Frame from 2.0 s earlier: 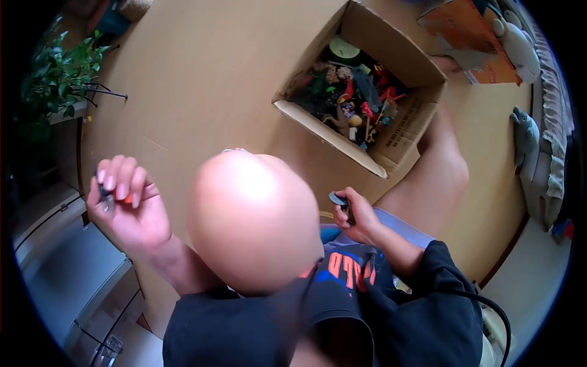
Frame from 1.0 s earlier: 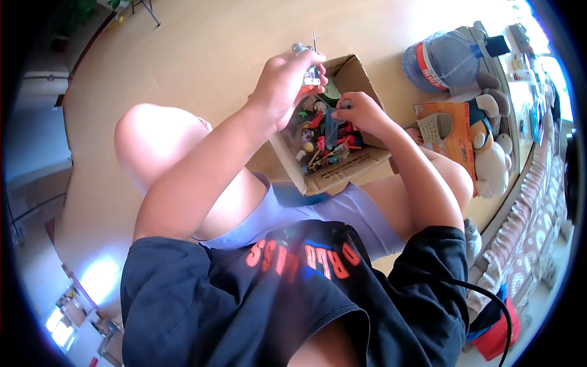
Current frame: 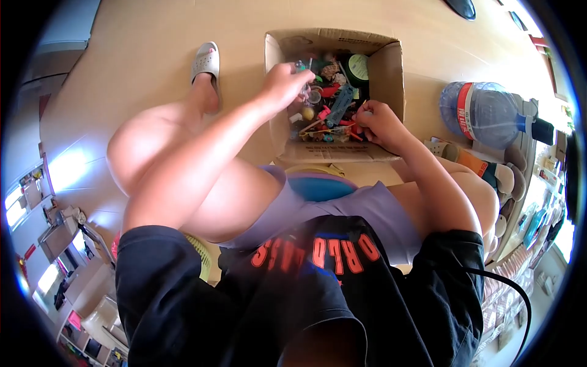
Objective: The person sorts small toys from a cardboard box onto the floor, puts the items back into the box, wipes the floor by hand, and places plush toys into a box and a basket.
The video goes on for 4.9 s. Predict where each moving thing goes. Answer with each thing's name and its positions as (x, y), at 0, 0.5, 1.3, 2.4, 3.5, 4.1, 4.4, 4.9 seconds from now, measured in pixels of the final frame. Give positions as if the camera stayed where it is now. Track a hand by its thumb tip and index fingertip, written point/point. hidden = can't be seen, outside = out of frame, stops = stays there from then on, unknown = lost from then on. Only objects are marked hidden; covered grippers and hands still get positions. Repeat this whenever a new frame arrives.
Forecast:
small white disc with centre hole: (368, 104) (360, 107) (333, 103) stops
small orange plastic toy: hidden hidden hidden (355, 131) (350, 96) stops
flat white plastic strip: hidden hidden (368, 94) (380, 95) (376, 101) (374, 102) stops
small tan spotted toy: hidden hidden (379, 119) (397, 125) (394, 132) (393, 134) stops
left hand: (313, 75)/(308, 82) (318, 87)/(318, 95) (318, 110)/(314, 114) (360, 121)/(363, 117) (350, 131)/(354, 131) (348, 99)/(346, 85) (359, 116)/(361, 116) (340, 82)/(338, 83)
right hand: (356, 116)/(355, 118) (367, 115)/(362, 113) (367, 101)/(362, 104) (386, 99)/(379, 104) (382, 110)/(380, 115) (381, 111)/(379, 117) (380, 114)/(376, 119) (378, 117)/(376, 123)

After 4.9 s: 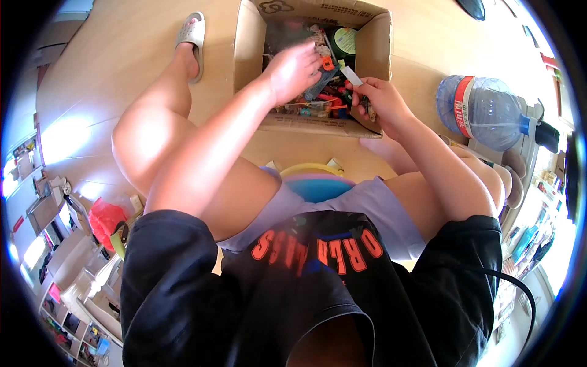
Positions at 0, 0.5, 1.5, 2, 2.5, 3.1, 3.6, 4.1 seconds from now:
flat white plastic strip: (351, 76) (340, 83) (324, 42) stops
small tan spotted toy: (370, 109) (360, 114) (352, 103) (357, 103) (359, 105) (364, 108) (365, 109) (361, 122)
left hand: (313, 44)/(316, 50) (325, 89)/(328, 94) (334, 88)/(336, 84) (330, 70)/(329, 69) (352, 91)/(349, 86) (343, 85)/(338, 80) (352, 93)/(343, 88) (325, 64)/(318, 48)
right hand: (356, 85)/(353, 92) (346, 90)/(344, 101) (350, 83)/(337, 81) (348, 85)/(341, 85) (353, 93)/(347, 86) (356, 90)/(348, 73) (358, 95)/(346, 76) (352, 108)/(342, 102)

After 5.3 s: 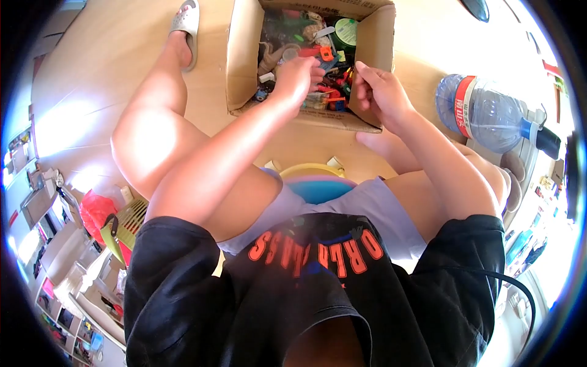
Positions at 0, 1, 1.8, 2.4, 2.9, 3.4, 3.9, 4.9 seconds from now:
open brown cardboard box of toys: (311, 59) (314, 48) (437, 72) (419, 67) (423, 56) (432, 62) (403, 63) (406, 86)
left hand: (311, 58)/(319, 63) (246, 37)/(234, 22) (417, 17)/(406, 11) (301, 58)/(309, 48) outside (419, 10)/outside outside/(412, 4) outside
right hand: (357, 65)/(349, 78) (373, 83)/(380, 78) (494, 86)/(494, 87) (466, 70)/(486, 74) (467, 100)/(492, 103) (421, 111)/(444, 128) (442, 125)/(441, 134) (292, 0)/(306, 2)

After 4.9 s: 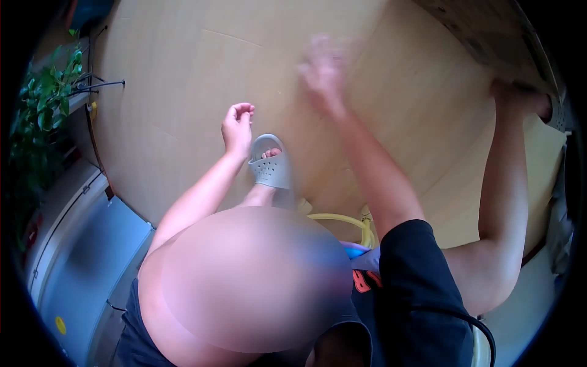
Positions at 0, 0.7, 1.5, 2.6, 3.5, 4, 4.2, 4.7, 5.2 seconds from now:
green slotted plastic basket: hidden (396, 321) (396, 321) (396, 321) (392, 318) (387, 296) (388, 298) (399, 295) (399, 295)
left hand: (246, 112)/(250, 106) (257, 138)/(261, 136) (261, 148)/(262, 146) (263, 152)/(265, 151) (398, 315)/(396, 299) outside/(464, 337) unknown
right hand: (302, 69)/(310, 50) (309, 114)/(312, 102) (292, 99)/(311, 75) (423, 296)/(435, 289) (367, 333)/(367, 323) (363, 315)/(363, 308) (368, 317)/(368, 311) (373, 328)/(366, 325) (498, 271)/(500, 261)

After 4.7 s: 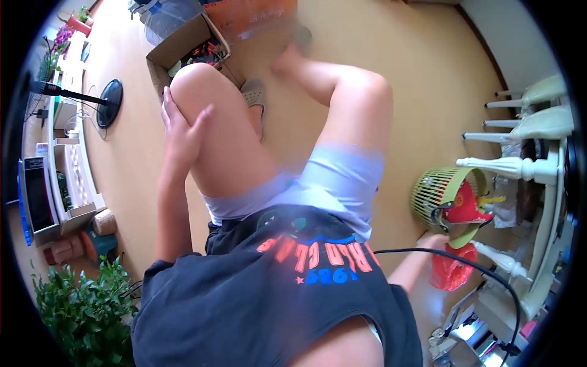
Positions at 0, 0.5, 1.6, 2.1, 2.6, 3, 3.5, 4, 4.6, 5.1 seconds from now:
left hand: (209, 107)/(168, 88) (216, 104)/(171, 69) (233, 36)/(200, 33) (230, 37)/(188, 43) (215, 52)/(169, 63) (206, 58)/(160, 81) (200, 64)/(159, 89) (254, 19)/(254, 16) (237, 38)/(232, 34) (188, 62)/(175, 64)
right hand: (447, 237)/(446, 243) (367, 86)/(364, 83) (272, 69)/(269, 63) (355, 55)/(356, 55) (287, 77)/(280, 73) (283, 77)/(277, 71) (292, 75)/(280, 71) (308, 73)/(310, 61) (265, 68)/(258, 56) (376, 41)/(379, 45)

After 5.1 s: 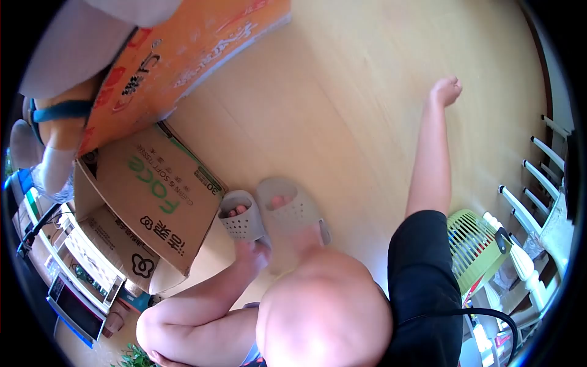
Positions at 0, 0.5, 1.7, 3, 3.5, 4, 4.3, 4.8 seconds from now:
left hand: (153, 321)/(137, 314) (230, 233)/(231, 206) (401, 80)/(395, 57) (265, 157)/(257, 111) (303, 128)/(252, 111) (305, 115)/(256, 115) (300, 101)/(255, 115) (324, 68)/(277, 67)
right hand: (445, 71)/(447, 75) (462, 136)/(464, 143) (457, 133)/(470, 136) (453, 133)/(464, 133) (450, 87)/(468, 86) (438, 46)/(454, 47) stops

